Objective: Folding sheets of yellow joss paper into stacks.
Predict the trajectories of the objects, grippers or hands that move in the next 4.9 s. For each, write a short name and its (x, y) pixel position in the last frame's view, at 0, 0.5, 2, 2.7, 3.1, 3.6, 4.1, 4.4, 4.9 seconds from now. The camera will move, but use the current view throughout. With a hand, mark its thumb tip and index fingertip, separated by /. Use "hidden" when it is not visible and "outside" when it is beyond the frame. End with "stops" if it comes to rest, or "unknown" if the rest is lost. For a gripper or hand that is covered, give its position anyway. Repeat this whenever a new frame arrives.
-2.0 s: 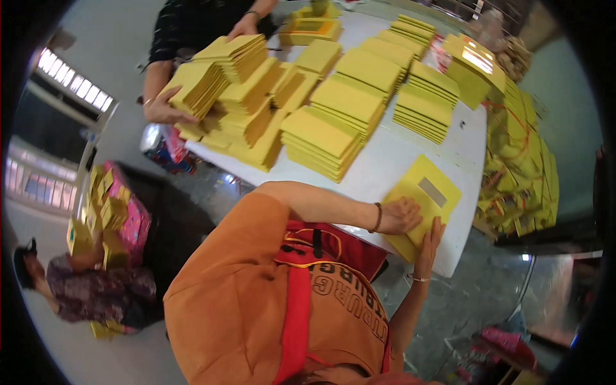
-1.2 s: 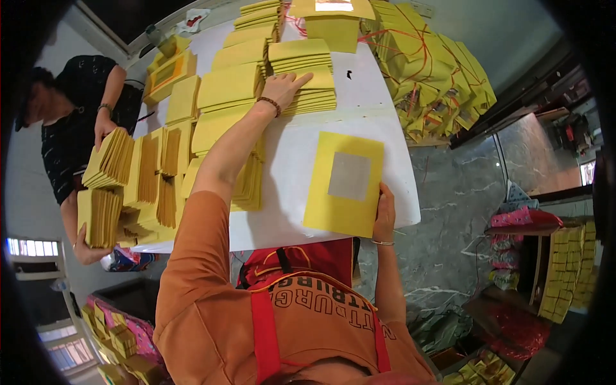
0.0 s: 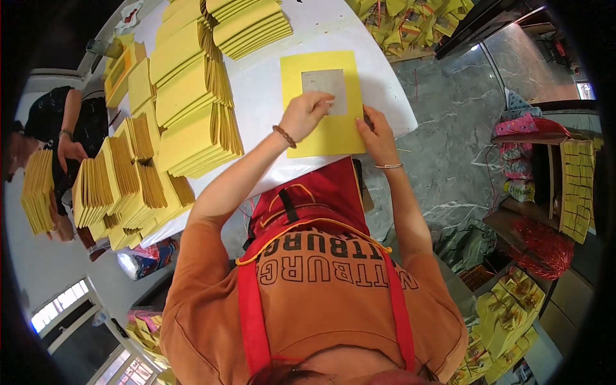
left hand: (327, 107)/(331, 100) (337, 97)/(335, 96) (326, 93)/(330, 97) (326, 93)/(329, 98) (325, 93)/(329, 98) (333, 96)/(334, 95) (329, 97)/(330, 94) (328, 97)/(328, 86) (333, 97)/(332, 88)
right hand: (359, 122)/(363, 107) (330, 136)/(342, 106) (324, 122)/(342, 98) (344, 113)/(355, 91) (337, 113)/(340, 95) (325, 124)/(341, 96) (328, 125)/(342, 95) (322, 131)/(340, 95) (323, 130)/(342, 95)

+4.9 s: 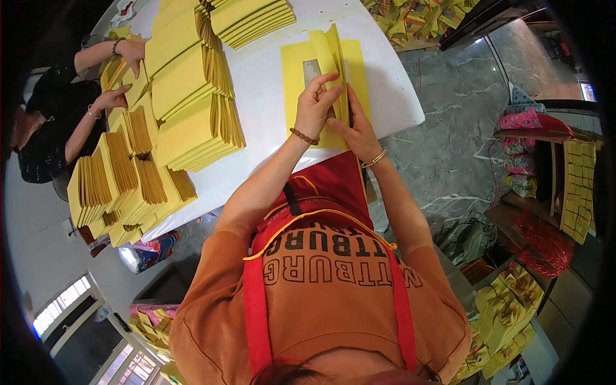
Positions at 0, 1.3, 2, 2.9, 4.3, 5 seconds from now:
right hand: (328, 121)/(347, 85) (325, 126)/(346, 86) (326, 126)/(344, 87) (323, 128)/(345, 86) (351, 122)/(367, 101) (350, 109)/(356, 90)

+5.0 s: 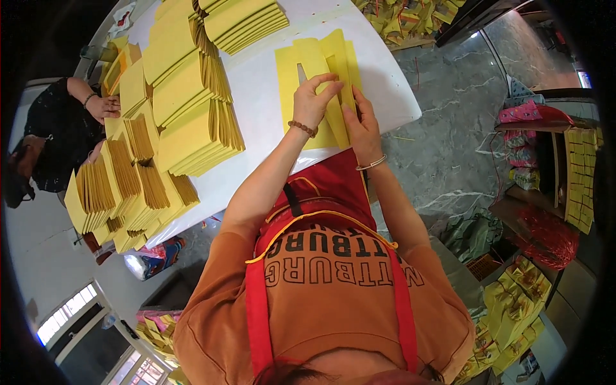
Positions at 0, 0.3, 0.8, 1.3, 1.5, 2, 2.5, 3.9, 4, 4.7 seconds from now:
yellow joss paper bundle with foil: (317, 92) (316, 93) (319, 92) (318, 93) (317, 93) (318, 92) (317, 92) (313, 93) (314, 93) (314, 71)
left hand: (339, 85)/(334, 81) (341, 82)/(332, 79) (333, 83)/(331, 86) (326, 86)/(326, 75) (338, 84)/(330, 76) (334, 86)/(329, 79) (329, 88)/(327, 87) (326, 85)/(325, 87) (326, 86)/(325, 87) (284, 58)/(254, 22)
right hand: (346, 108)/(352, 89) (339, 113)/(346, 90) (360, 106)/(357, 88) (361, 104)/(347, 95) (356, 104)/(342, 101) (355, 108)/(350, 98) (348, 110)/(347, 97) (358, 104)/(370, 83) (362, 98)/(376, 73) (353, 90)/(338, 63)

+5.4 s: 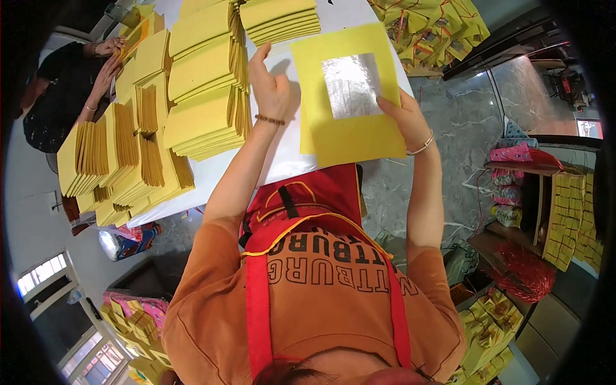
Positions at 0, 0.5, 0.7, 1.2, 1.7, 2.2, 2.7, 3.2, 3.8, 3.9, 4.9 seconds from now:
yellow joss paper bundle with foil: (350, 94) (348, 112) (350, 117) (346, 129) (343, 109) (342, 111) (337, 110) stops
left hand: (280, 75)/(269, 45) (317, 116)/(329, 102) (316, 124)/(329, 113) (313, 139)/(324, 123) (310, 116)/(310, 118) (311, 119)/(309, 118) (309, 119)/(305, 120) (310, 114)/(305, 116) (306, 108)/(303, 109) (305, 106)/(301, 105) (343, 132)/(353, 104)
right hand: (380, 97)/(374, 87) (376, 115)/(364, 107) (393, 116)/(384, 101) (370, 149)/(366, 138) (368, 129)/(368, 119) (366, 126)/(390, 99) (366, 124)/(369, 111) (367, 122)/(371, 110) (366, 120)/(371, 108) (366, 121)/(370, 110) (335, 131)/(347, 102)

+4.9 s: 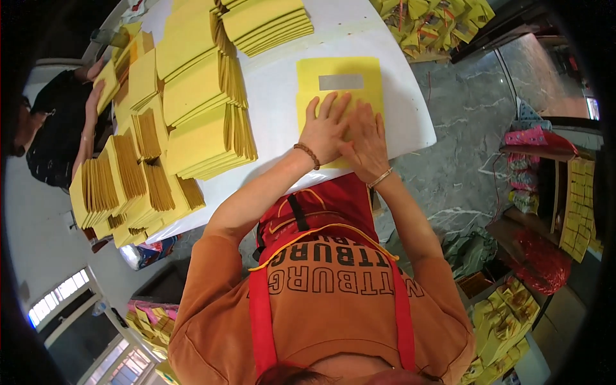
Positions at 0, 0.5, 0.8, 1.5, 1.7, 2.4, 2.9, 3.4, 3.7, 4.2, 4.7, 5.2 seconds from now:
yellow joss paper bundle with foil: (340, 119) (340, 120) (341, 123) outside (262, 10) (264, 16) stops
left hand: (348, 140)/(356, 110) (344, 145)/(345, 111) (343, 153)/(350, 126) (260, 7)/outside (257, 18)/(270, 2) (284, 39)/(287, 15) (284, 25)/(288, 0) (354, 99)/(357, 97) (362, 97)/(358, 95) (352, 97)/(353, 99) (347, 93)/(351, 97) (347, 94)/(351, 99)
right hand: (339, 143)/(349, 110) (336, 135)/(344, 107) (369, 121)/(375, 95) (389, 113)/(393, 99) (390, 116)/(391, 104) (390, 116)/(387, 107) (382, 131)/(387, 118) (372, 136)/(382, 117) (350, 145)/(361, 119) (371, 116)/(371, 102) (368, 111)/(363, 97) (371, 107)/(369, 95)

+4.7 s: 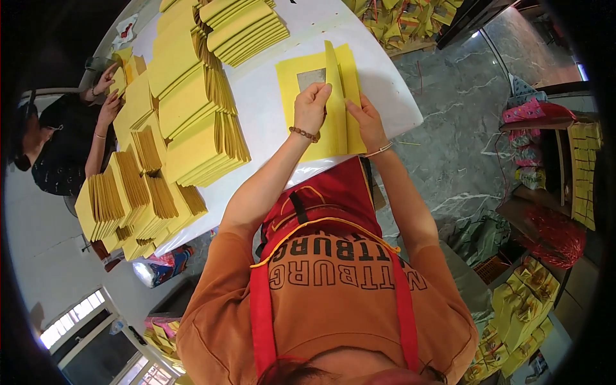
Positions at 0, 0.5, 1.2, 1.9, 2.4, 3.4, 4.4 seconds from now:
left hand: (327, 86)/(333, 90) (327, 87)/(332, 91) (350, 92)/(337, 80) (346, 94)/(337, 80) (341, 97)/(334, 81) (332, 91)/(328, 93) (337, 93)/(332, 80)
right hand: (349, 100)/(343, 87) (351, 95)/(350, 85) (332, 123)/(340, 89) (336, 129)/(343, 88) (356, 110)/(347, 92) (341, 118)/(342, 89) unknown

